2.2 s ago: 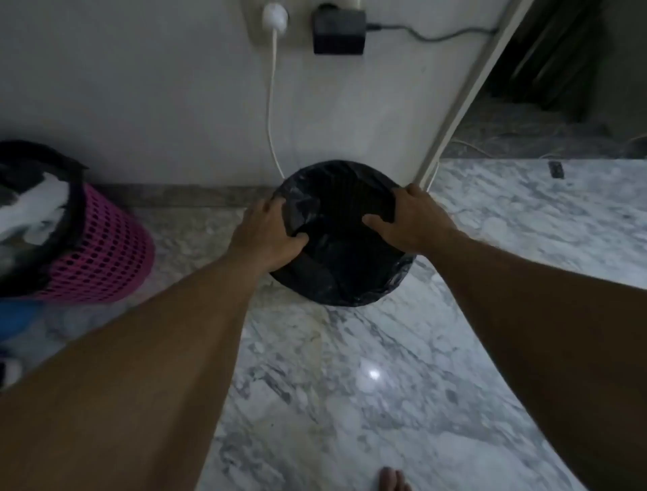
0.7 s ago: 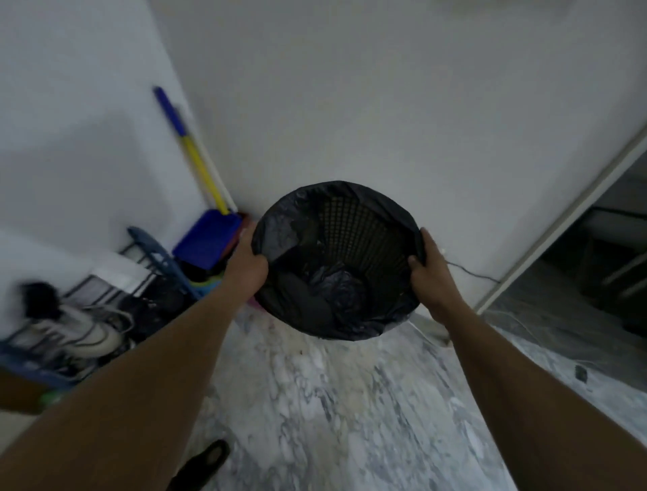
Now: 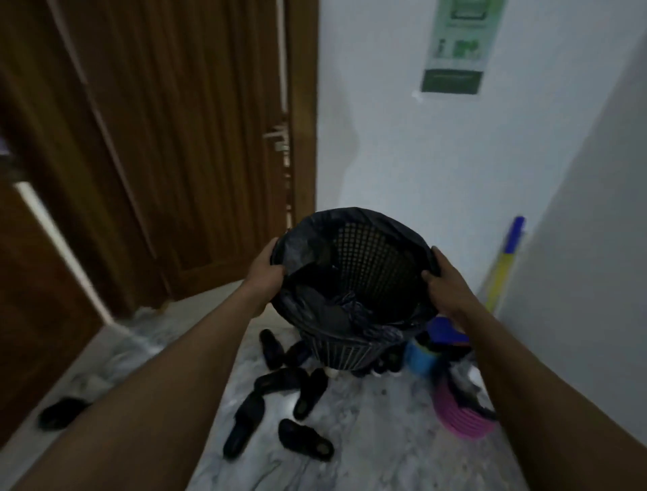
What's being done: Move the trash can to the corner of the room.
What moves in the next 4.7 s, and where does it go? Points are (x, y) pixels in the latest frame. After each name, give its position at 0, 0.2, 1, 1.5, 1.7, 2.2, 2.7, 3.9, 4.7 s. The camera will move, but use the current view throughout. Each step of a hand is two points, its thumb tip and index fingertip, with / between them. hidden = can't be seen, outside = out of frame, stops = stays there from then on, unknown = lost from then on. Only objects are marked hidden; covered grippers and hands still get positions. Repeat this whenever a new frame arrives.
black mesh trash can with liner: (354, 283) (243, 286) outside hidden hidden hidden hidden hidden hidden
left hand: (291, 269)/(285, 237) (164, 285)/(147, 250) unknown
right hand: (425, 272)/(433, 250) (309, 256)/(315, 232) outside unknown

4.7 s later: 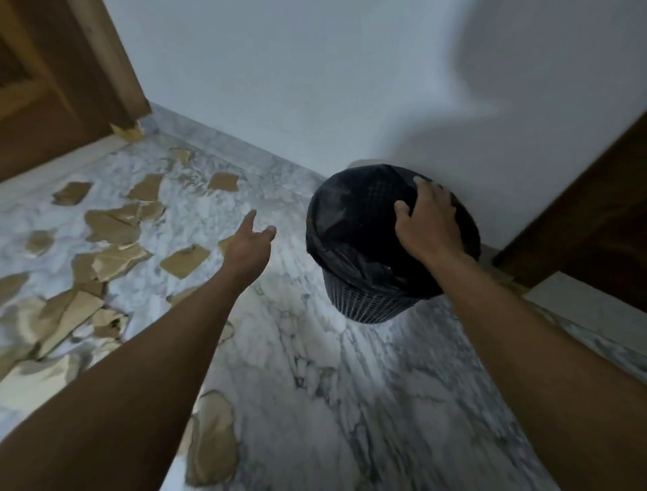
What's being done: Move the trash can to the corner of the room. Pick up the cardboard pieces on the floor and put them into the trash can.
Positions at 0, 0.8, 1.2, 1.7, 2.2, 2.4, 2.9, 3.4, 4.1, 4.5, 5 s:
bunch of torn cardboard pieces: hidden (150, 373) (148, 371) (139, 392) (119, 399) (112, 396) (94, 419) outside (113, 384) (276, 214) (385, 247)
left hand: (271, 225)/(252, 208) (124, 400)/(71, 404) (109, 374)/(72, 376) (81, 385)/(69, 377) (99, 398)/(32, 413) (71, 400)/(16, 411) outside outside (77, 366)/(50, 362) (268, 174)/(234, 162) (382, 186)/(370, 181)
right hand: (402, 199)/(422, 176) (206, 259)/(221, 237) (141, 332)/(154, 315) (115, 350)/(128, 318) (66, 375)/(98, 333) (72, 382)/(98, 343) (74, 382)/(82, 356) outside/(3, 430) (99, 320)/(106, 315) (299, 136)/(304, 137) (439, 181)/(430, 172)

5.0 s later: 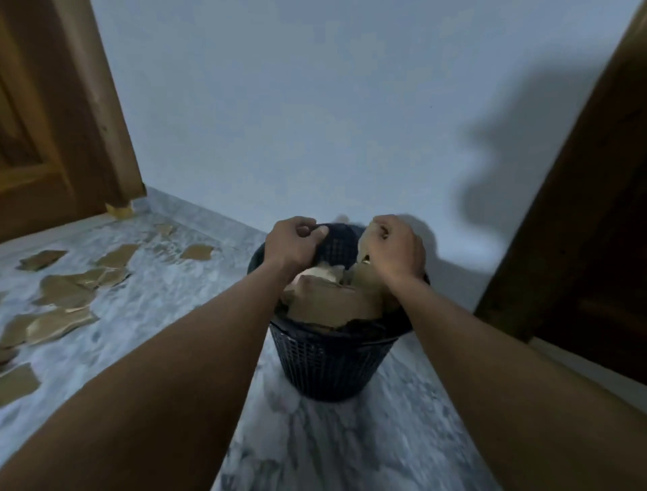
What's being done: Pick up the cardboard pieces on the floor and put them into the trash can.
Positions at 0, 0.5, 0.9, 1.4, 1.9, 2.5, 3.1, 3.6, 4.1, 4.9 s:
left hand: (325, 230)/(316, 228) (139, 349)/(134, 341) outside outside unknown
right hand: (381, 225)/(374, 220) (246, 251)/(244, 241) outside/(81, 465) outside outside outside outside outside outside outside/(90, 484)

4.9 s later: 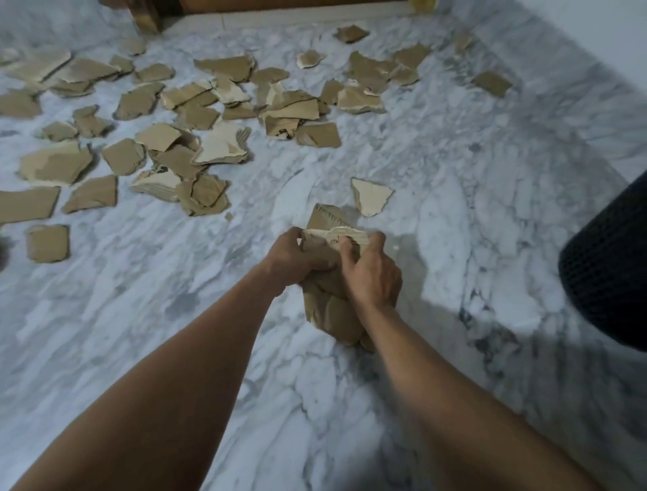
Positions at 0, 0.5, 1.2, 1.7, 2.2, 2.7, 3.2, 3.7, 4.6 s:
bunch of torn cardboard pieces: (334, 278) (477, 143) outside hidden hidden hidden hidden hidden hidden
bunch of torn cardboard pieces: (265, 123) (265, 123) (265, 123) (265, 123) (265, 123) (249, 123) (280, 102) (301, 106) (285, 122)
left hand: (332, 264)/(312, 244) (479, 123)/(451, 107) outside (480, 97)/(485, 91) (274, 198)/(243, 164) (226, 142)/(191, 131) (295, 103)/(260, 82) (295, 99)/(257, 94) (257, 86)/(225, 86)
right hand: (348, 237)/(372, 237) (515, 66)/(535, 84) outside outside (304, 234)/(339, 187) (290, 150)/(324, 125) (335, 65)/(351, 53) (347, 58)/(355, 57) (305, 78)/(334, 92)

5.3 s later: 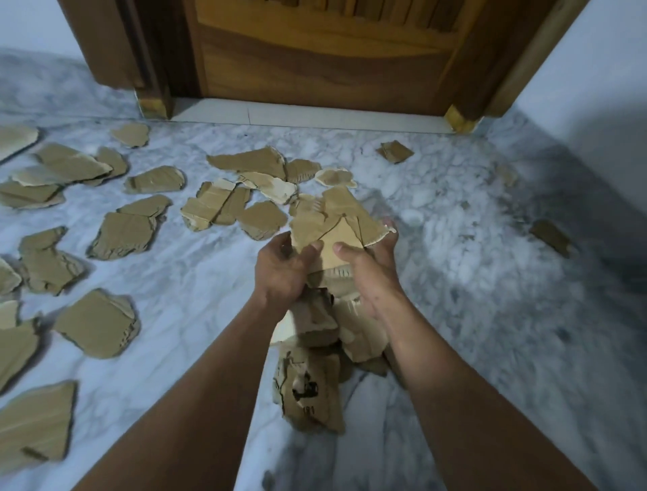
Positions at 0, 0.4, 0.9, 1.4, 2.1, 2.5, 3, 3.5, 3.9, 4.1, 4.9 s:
bunch of torn cardboard pieces: (332, 243) (509, 236) outside outside hidden hidden hidden hidden hidden hidden hidden
bunch of torn cardboard pieces: (318, 380) (318, 380) (318, 380) (318, 380) (318, 380) (347, 325) (311, 292) (318, 327) (462, 375) outside hidden
left hand: (320, 239)/(310, 242) (560, 241)/(543, 233) unknown
right hand: (337, 251)/(374, 221) (559, 247)/(615, 222) unknown

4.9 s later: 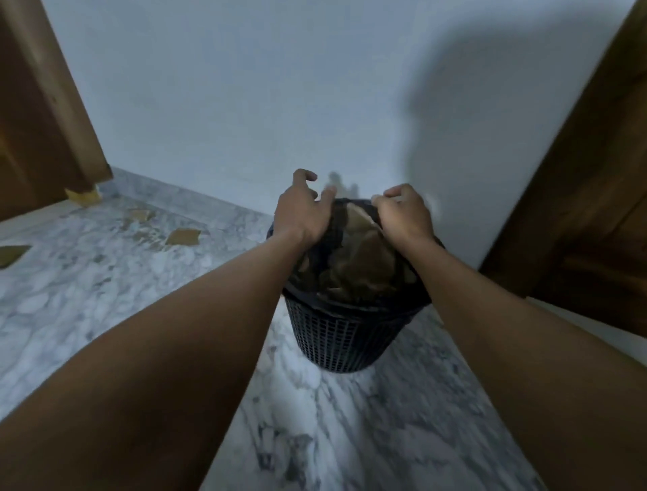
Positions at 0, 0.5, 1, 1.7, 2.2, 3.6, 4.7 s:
left hand: (331, 183)/(315, 178) (77, 290)/(79, 291) outside outside outside outside outside
right hand: (378, 197)/(383, 194) (154, 235)/(161, 221) outside outside outside outside outside

